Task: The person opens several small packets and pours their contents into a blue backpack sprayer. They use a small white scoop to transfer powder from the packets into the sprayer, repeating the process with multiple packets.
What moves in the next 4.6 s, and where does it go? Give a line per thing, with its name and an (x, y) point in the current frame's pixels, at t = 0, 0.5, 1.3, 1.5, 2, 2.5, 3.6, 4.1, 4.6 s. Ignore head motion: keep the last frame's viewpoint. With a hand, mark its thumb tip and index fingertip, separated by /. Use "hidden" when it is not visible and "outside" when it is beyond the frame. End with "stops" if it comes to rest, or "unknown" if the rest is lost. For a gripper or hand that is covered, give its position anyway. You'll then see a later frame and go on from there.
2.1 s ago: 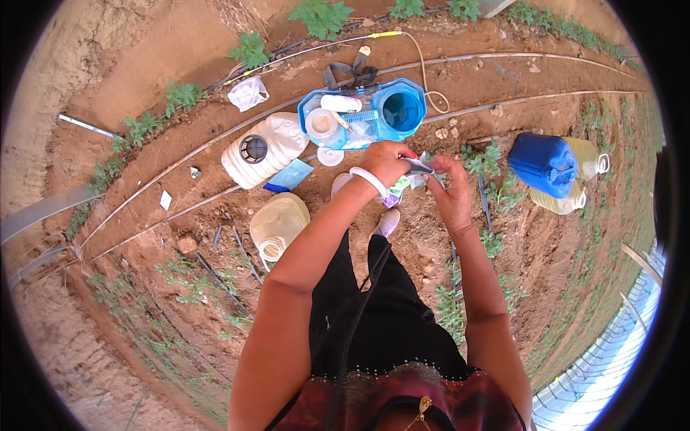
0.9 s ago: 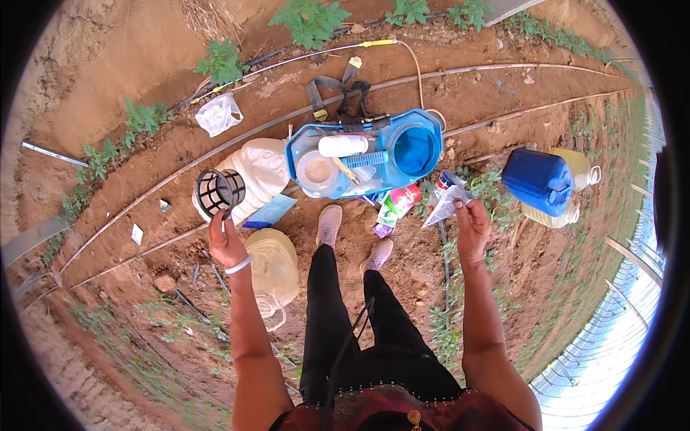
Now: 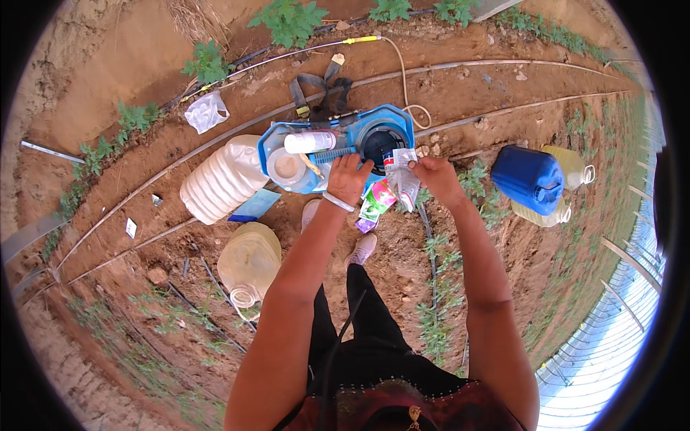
silver and red powder packet: (402, 176) (405, 158) (396, 162) (396, 173) (396, 199) (404, 162) stops
left hand: (364, 171)/(369, 163) (367, 172)/(371, 164) (368, 173)/(372, 165) (368, 174)/(371, 166) (364, 173)/(368, 163) (362, 172)/(367, 164) (364, 169)/(360, 167) (369, 168)/(368, 155) (359, 157)/(361, 134)
right hand: (410, 166)/(416, 174) (408, 155)/(410, 165) (408, 159)/(413, 171) (409, 160)/(414, 174) (409, 192)/(408, 185) (414, 197)/(411, 180) (390, 173)/(387, 167) (387, 171)/(384, 165) (384, 168)/(382, 163)

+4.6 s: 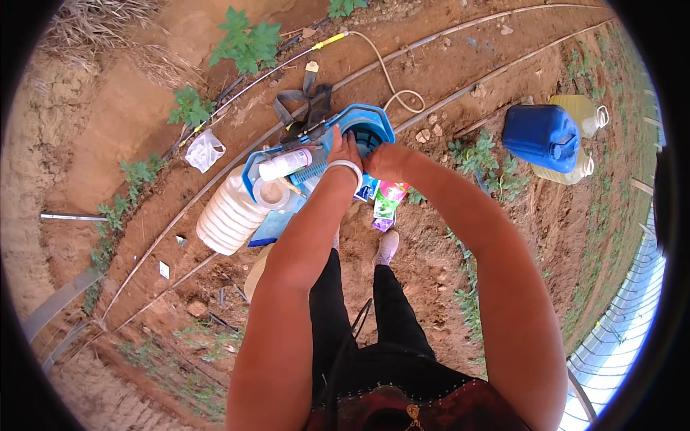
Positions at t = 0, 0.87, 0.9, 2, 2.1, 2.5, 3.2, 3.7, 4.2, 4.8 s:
black mesh filter basket: (364, 141) (352, 147) (352, 147) (349, 150) stops
left hand: (352, 162)/(350, 139) (276, 250)/(276, 242) (271, 245)/(270, 237) (247, 177)/(244, 185) (248, 176)/(245, 185) (246, 178)/(241, 184) (246, 179)/(241, 186) (247, 177)/(244, 185) stops
right hand: (379, 169)/(376, 163) (359, 146)/(359, 146) (358, 145)/(358, 144) (354, 129)/(356, 124) (356, 132)/(357, 127) (352, 130)/(353, 125) (344, 126)/(344, 120) stops

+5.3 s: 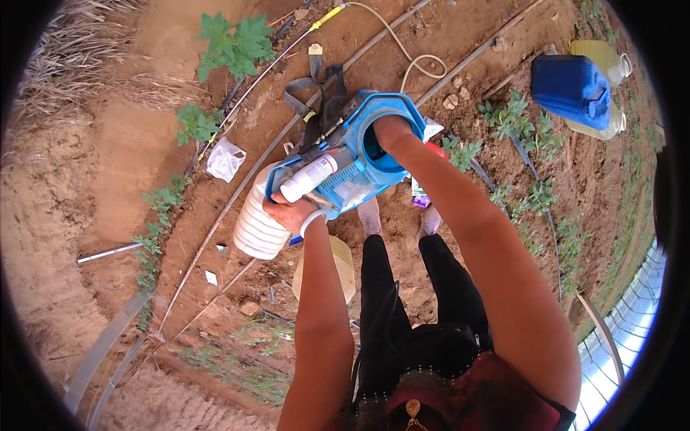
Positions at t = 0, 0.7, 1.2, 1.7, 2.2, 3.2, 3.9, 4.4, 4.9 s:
black mesh filter basket: (375, 143) (383, 141) (389, 140) (393, 140) (399, 142) (404, 134) (318, 187) stops
small white labeled bottle: (308, 178) (308, 178) (308, 178) (308, 178) (308, 178) (307, 176) (296, 283) (446, 412) (505, 372)
left hand: (273, 194)/(270, 200) (274, 192)/(273, 197) (275, 188)/(278, 195) (275, 188)/(274, 193) (276, 184)/(273, 189) (310, 176)/(284, 175) (302, 281)/(269, 259) (457, 427)/(428, 415) (521, 398)/(477, 362)
right hand: (367, 114)/(365, 102) (394, 145)/(396, 134) (409, 143)/(415, 136) (410, 156)/(417, 151) (420, 171)/(426, 171) (419, 153)/(425, 156) (362, 241)/(370, 200) (441, 392)/(422, 367) (481, 347)/(496, 331)

